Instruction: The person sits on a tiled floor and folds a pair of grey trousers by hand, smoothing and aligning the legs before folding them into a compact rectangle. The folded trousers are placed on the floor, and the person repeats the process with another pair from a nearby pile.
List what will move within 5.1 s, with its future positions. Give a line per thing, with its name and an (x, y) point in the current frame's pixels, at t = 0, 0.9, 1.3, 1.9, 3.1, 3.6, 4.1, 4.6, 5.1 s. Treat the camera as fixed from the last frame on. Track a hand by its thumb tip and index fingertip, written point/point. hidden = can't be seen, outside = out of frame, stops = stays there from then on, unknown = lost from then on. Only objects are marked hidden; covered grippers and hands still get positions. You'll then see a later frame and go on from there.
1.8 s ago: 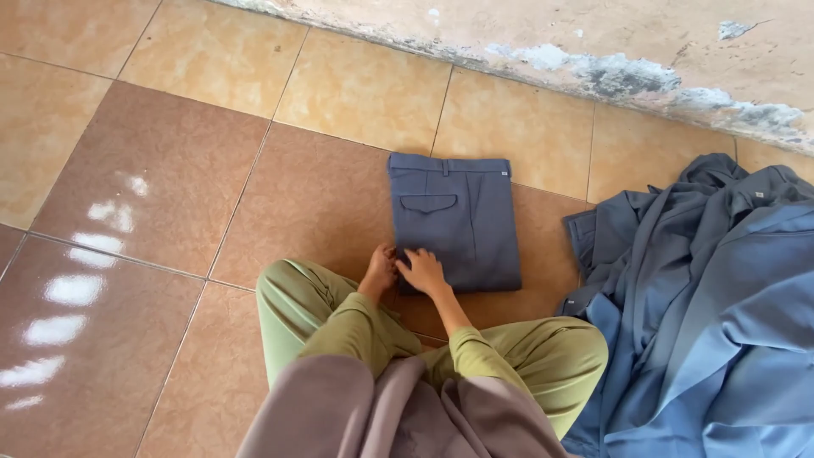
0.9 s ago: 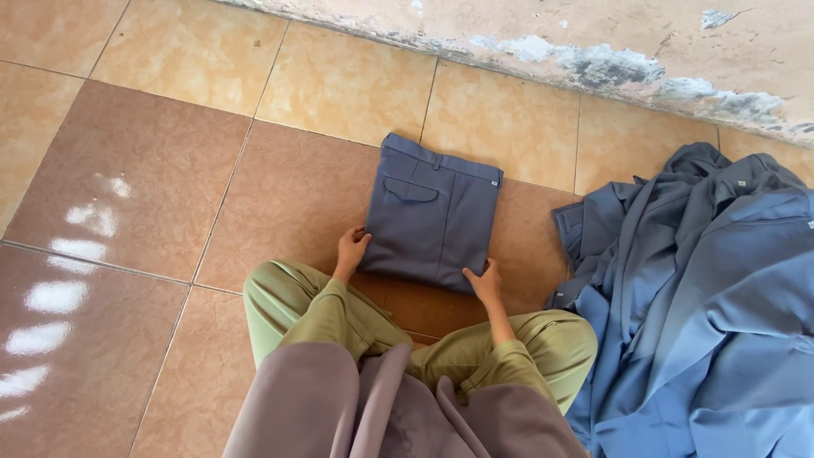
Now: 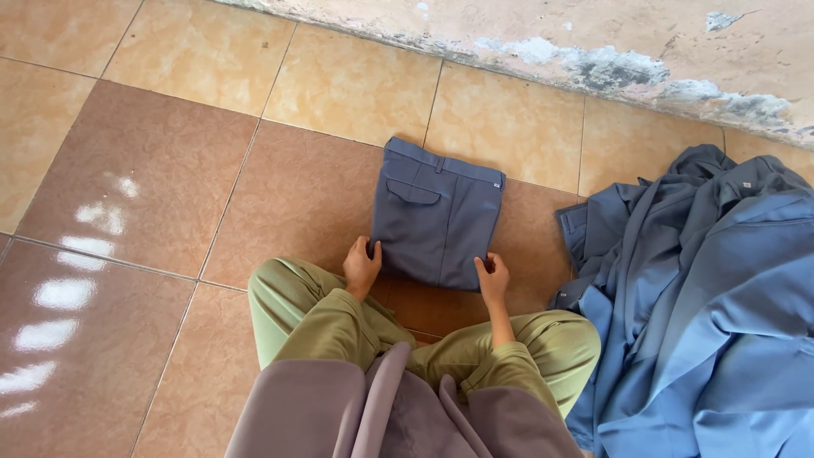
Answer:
folded blue-grey trousers: (436, 218) (435, 217) (434, 218) (433, 222) (432, 233) (440, 235) (397, 225) (257, 259) (102, 356)
left hand: (378, 243)/(369, 241) (389, 251)/(383, 246) (390, 246)/(384, 249) (378, 249)/(371, 264) (395, 209)/(378, 215) (385, 201)/(383, 212) (313, 218)/(331, 214) (165, 297)/(195, 275) (17, 444)/(56, 402)
right hand: (477, 257)/(482, 256) (461, 264)/(479, 265) (462, 255)/(479, 260) (463, 269)/(476, 273) (477, 234)/(482, 243) (495, 225)/(492, 223) (478, 216)/(470, 209) (346, 217)/(339, 204) (193, 267)/(183, 261)

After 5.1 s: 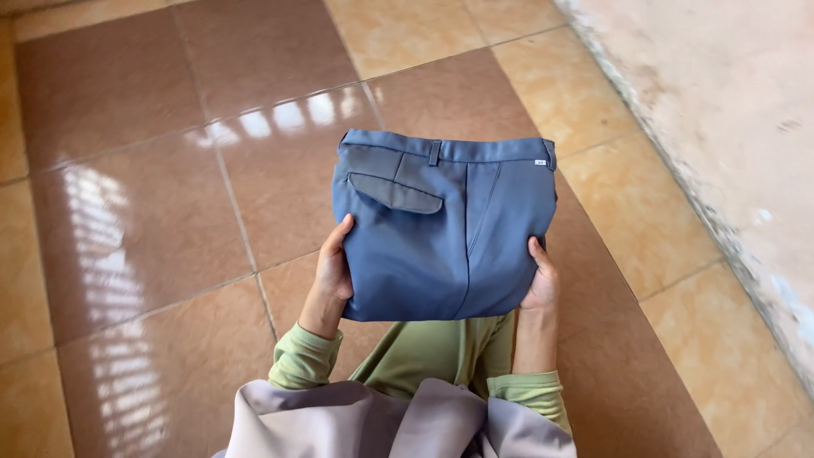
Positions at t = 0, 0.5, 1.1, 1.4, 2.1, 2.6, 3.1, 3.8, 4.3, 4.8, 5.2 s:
folded blue-grey trousers: (443, 226) (345, 230) (342, 242) (330, 241) (336, 248) (345, 242) stops
left hand: (350, 217)/(372, 214) (269, 231)/(280, 236) (306, 292)/(296, 294) (301, 292)/(292, 295) (302, 302)/(291, 302) (311, 280)/(272, 253) (341, 275)/(312, 246) (351, 251)/(320, 228) (420, 225)/(388, 189) (548, 269)/(532, 218) (613, 343)/(609, 288)
right hand: (531, 233)/(520, 221) (412, 202)/(413, 199) (403, 275)/(412, 254) (396, 258)/(402, 242) (394, 273)/(409, 243) (362, 262)/(362, 230) (354, 272)/(355, 248) (360, 253)/(365, 226) (446, 225)/(464, 199) (573, 287)/(604, 270) (637, 366)/(674, 359)

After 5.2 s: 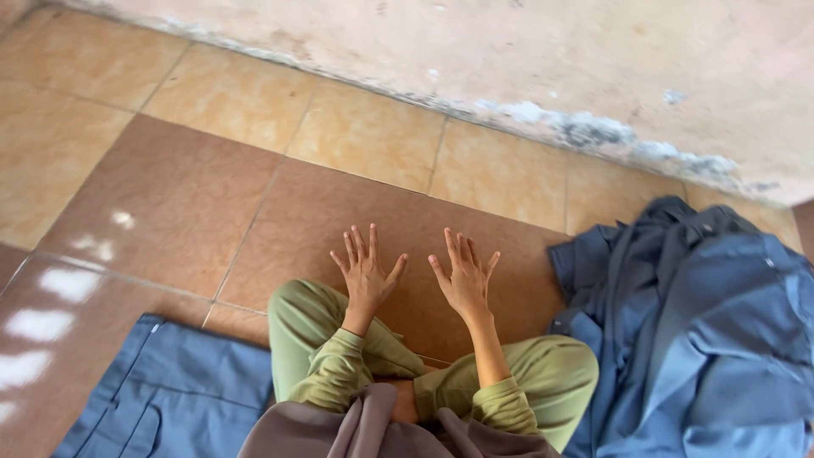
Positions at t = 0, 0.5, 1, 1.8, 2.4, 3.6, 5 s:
blue-grey trousers: (731, 318) (731, 318) (731, 318) (711, 351) (613, 334) (508, 242) (437, 285)
left hand: (408, 258)/(373, 226) (509, 282)/(484, 240) (615, 344)/(600, 295) (640, 341)/(624, 318) (571, 323)/(581, 312) (457, 254)/(451, 252) (429, 321)/(422, 318)
right hand: (431, 259)/(446, 230) (544, 292)/(569, 275) (628, 363)/(656, 363) (593, 363)/(602, 365) (587, 381)/(632, 380) (491, 281)/(504, 256) (462, 287)/(474, 275)

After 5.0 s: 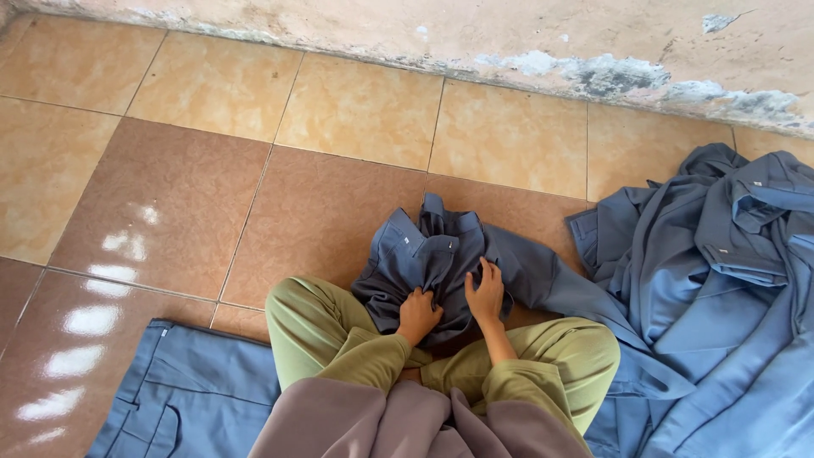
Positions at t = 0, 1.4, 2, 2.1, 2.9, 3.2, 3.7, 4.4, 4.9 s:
blue-grey trousers: (443, 270) (446, 282) (446, 276) (446, 275) (450, 268) (441, 251) (412, 268) (390, 245) (407, 249)
left hand: (437, 307)/(430, 304) (373, 260)/(374, 259) (361, 266)/(349, 250) (361, 263)/(347, 249) (375, 210)/(371, 240) (415, 190)/(411, 222) (403, 208)/(400, 204) (321, 151)/(304, 143) (297, 153)/(282, 146)
right hand: (469, 272)/(482, 257) (480, 269)/(488, 264) (509, 263)/(510, 267) (499, 263)/(503, 268) (521, 224)/(530, 226) (459, 215)/(466, 228) (413, 254)/(408, 230) (403, 318)/(416, 300) (460, 283)/(467, 286)

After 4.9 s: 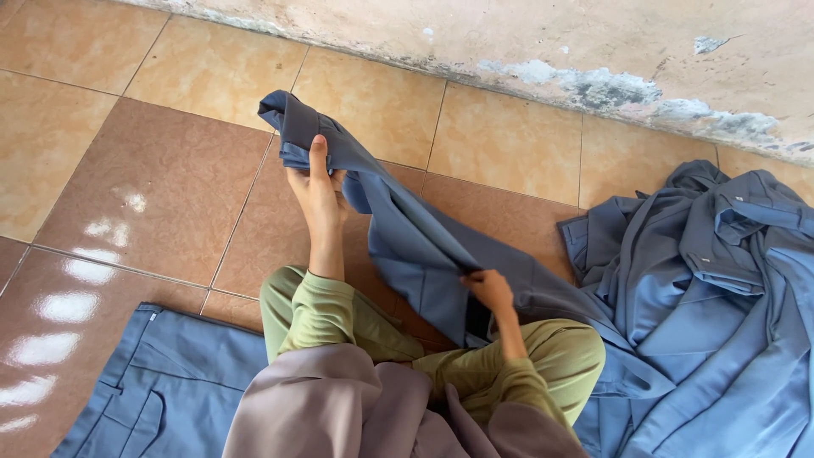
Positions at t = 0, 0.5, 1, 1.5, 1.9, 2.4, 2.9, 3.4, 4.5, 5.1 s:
blue-grey trousers: (413, 242) (491, 155) (444, 215) (446, 217) (444, 223) (443, 221) (411, 217) (405, 194) (393, 216) (399, 222)
left hand: (318, 138)/(302, 131) (315, 153)/(314, 138) (321, 215)/(306, 231) (428, 283)/(432, 266) (402, 268)/(403, 263) (378, 198)/(380, 197) (337, 151)/(344, 152) (293, 158)/(293, 155) (277, 159)/(277, 156) (287, 158)/(277, 156)
right hand: (460, 280)/(466, 283) (673, 187)/(667, 176) (486, 281)/(481, 276) (483, 271)/(485, 266) (479, 274)/(481, 271) (494, 268)/(498, 269) (502, 266)/(506, 266) (556, 226)/(554, 216) (561, 254)/(562, 251) (569, 280)/(578, 266)

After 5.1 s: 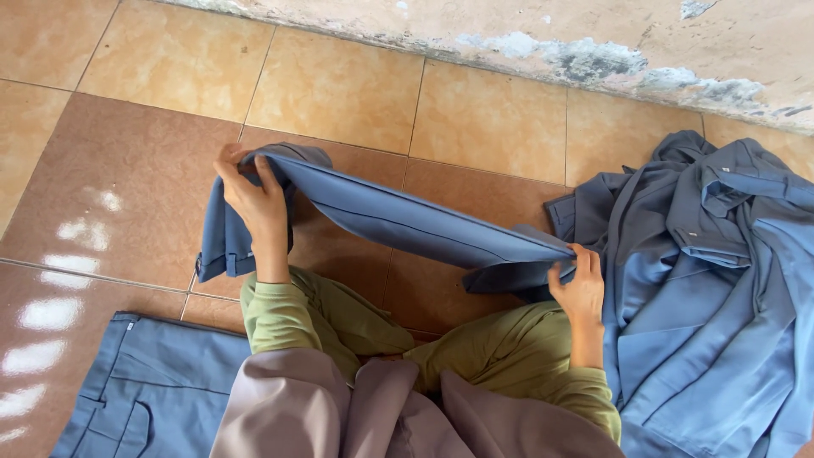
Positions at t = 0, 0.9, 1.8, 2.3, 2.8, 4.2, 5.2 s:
blue-grey trousers: (382, 214) (403, 138) (387, 197) (352, 191) (342, 192) (337, 190) (334, 193)
left hand: (253, 153)/(242, 151) (261, 170)/(243, 165) (363, 246)/(368, 212) (293, 227)/(278, 207) (335, 259)/(356, 211) (338, 231)/(340, 209) (340, 236)/(340, 217)
right hand: (560, 262)/(570, 247) (620, 227)/(628, 209) (508, 270)/(513, 254) (491, 269)/(488, 243) (504, 263)/(518, 251) (463, 250)/(480, 236) (463, 257)/(479, 250)

